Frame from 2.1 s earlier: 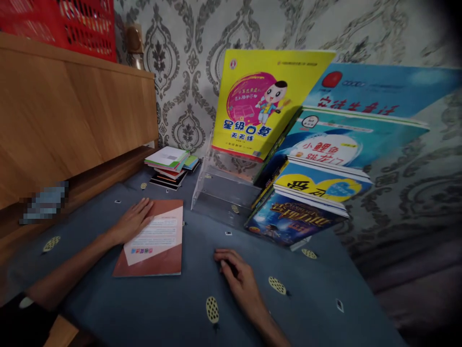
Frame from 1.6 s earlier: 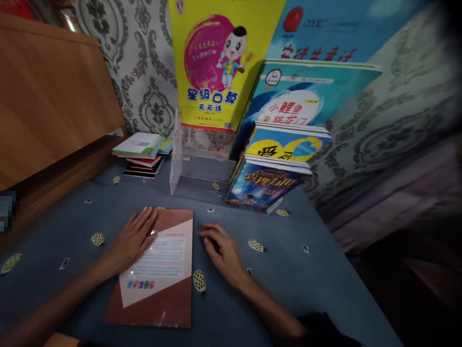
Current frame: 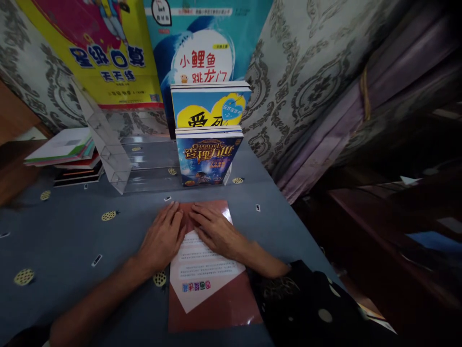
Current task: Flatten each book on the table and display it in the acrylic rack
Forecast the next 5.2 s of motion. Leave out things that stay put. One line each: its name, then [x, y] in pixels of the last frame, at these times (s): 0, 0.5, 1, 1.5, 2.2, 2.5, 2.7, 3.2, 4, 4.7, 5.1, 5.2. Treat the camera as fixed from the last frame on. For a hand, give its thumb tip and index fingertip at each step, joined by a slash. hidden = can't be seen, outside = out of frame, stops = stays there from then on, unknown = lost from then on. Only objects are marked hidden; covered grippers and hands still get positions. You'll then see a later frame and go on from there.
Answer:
reddish-brown picture puzzle book: [209, 262] [210, 262] [209, 263] [209, 264] [207, 263] [208, 265] [208, 263] [206, 259] [203, 235] [202, 229] stops
left hand: [182, 225]/[185, 215] [180, 226]/[185, 215] [178, 225]/[184, 218] [180, 226]/[184, 218] [209, 233]/[212, 210] [223, 241]/[230, 214] [229, 252]/[237, 224] [242, 314]/[255, 278] [237, 297]/[261, 289] [230, 287]/[246, 270] [168, 205]/[173, 197] [166, 212]/[173, 201]
right hand: [196, 227]/[187, 214] [185, 226]/[174, 210] [188, 228]/[178, 208] [222, 214]/[212, 199] [230, 206]/[220, 191] [229, 206]/[219, 192] [227, 207]/[218, 192] [226, 209]/[217, 196] [224, 211]/[214, 200] [217, 220]/[211, 204] stops

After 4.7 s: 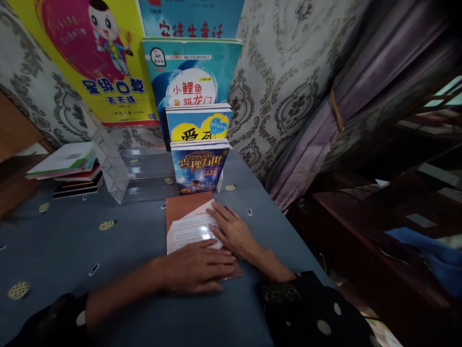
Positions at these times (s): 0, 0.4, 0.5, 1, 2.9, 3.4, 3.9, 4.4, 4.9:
reddish-brown picture puzzle book: [196, 234] [198, 237] [198, 236] [197, 236] [198, 282] [193, 269] [188, 252] [187, 259] [190, 253]
left hand: [223, 287]/[238, 271] [164, 212]/[169, 204] [162, 219]/[169, 208] [155, 307]/[175, 284] [176, 302]/[188, 278] unknown

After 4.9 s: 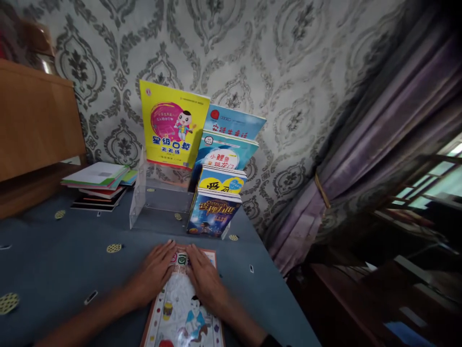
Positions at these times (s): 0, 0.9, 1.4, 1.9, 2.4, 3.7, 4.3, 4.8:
reddish-brown picture puzzle book: [186, 304] [183, 303] [188, 303] [189, 299] [189, 299] [186, 312] [184, 324] [178, 316]
left hand: [172, 265]/[179, 249] outside/[187, 308] outside [196, 210]/[194, 189] [197, 213]/[196, 191] [182, 271]/[180, 248] [182, 310]/[178, 272] [164, 271]/[161, 264]
right hand: [189, 269]/[183, 248] [205, 264]/[199, 248] [205, 267]/[199, 251] [204, 267]/[199, 251] [204, 267]/[199, 251] [195, 282]/[202, 259] [191, 329]/[200, 294] [184, 327]/[188, 296]

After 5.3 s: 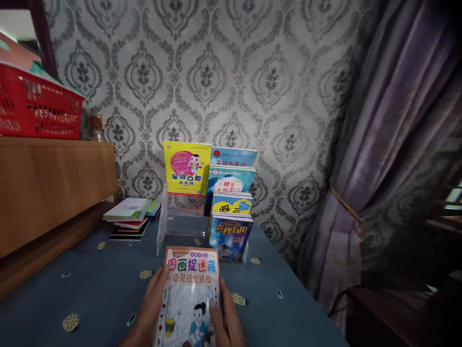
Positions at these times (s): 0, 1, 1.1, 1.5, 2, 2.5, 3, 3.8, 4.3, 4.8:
reddish-brown picture puzzle book: [191, 304] [172, 273] [172, 241] [180, 181] [182, 181] [180, 183] [183, 187] stops
left hand: [168, 263]/[170, 265] [150, 274]/[159, 250] [153, 245]/[157, 231] [163, 179]/[166, 169] [165, 183]/[169, 173] [165, 186]/[167, 180] unknown

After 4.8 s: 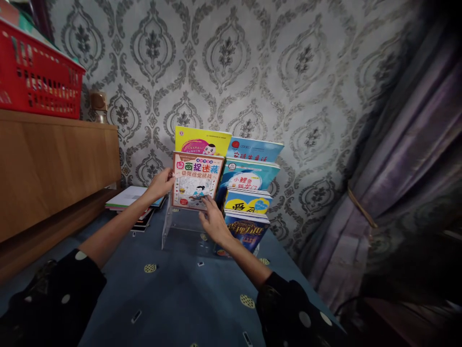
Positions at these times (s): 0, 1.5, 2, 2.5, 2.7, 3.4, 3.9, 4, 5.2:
thin white booklet: [127, 198] [134, 195] [134, 194] [135, 194] [133, 195] [131, 223] [132, 236] [135, 245] [192, 315]
left hand: [175, 178]/[176, 176] [138, 202]/[134, 199] [138, 204]/[137, 200] [137, 208]/[135, 203] [132, 207]/[131, 202] [126, 222]/[126, 223] [120, 233]/[122, 226] [120, 239]/[121, 234] [167, 287]/[171, 281]
right hand: [201, 213]/[199, 198] [205, 276]/[200, 261] [207, 275]/[200, 264] [206, 276]/[200, 266] [205, 275]/[198, 269] [204, 275]/[198, 270] [205, 276]/[197, 272] [205, 276]/[196, 272] [211, 297]/[201, 285]

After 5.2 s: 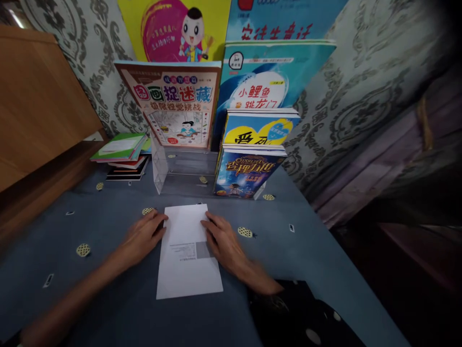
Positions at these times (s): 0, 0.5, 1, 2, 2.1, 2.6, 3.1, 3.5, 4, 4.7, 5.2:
left hand: [164, 227]/[169, 221] [172, 222]/[179, 211] [193, 219]/[205, 210] [198, 216]/[212, 211] [198, 216]/[212, 212] [201, 220]/[214, 217] [200, 221]/[214, 219] [199, 240]/[217, 243] [196, 282]/[218, 288] [152, 245]/[170, 240] [152, 256]/[168, 249]
right hand: [208, 232]/[198, 223] [207, 233]/[197, 224] [207, 234]/[197, 224] [210, 232]/[198, 224] [214, 227]/[202, 219] [217, 220]/[208, 205] [215, 217]/[203, 205] [212, 217]/[203, 207] [210, 219]/[202, 208] [202, 224]/[201, 212] [201, 224]/[199, 214]

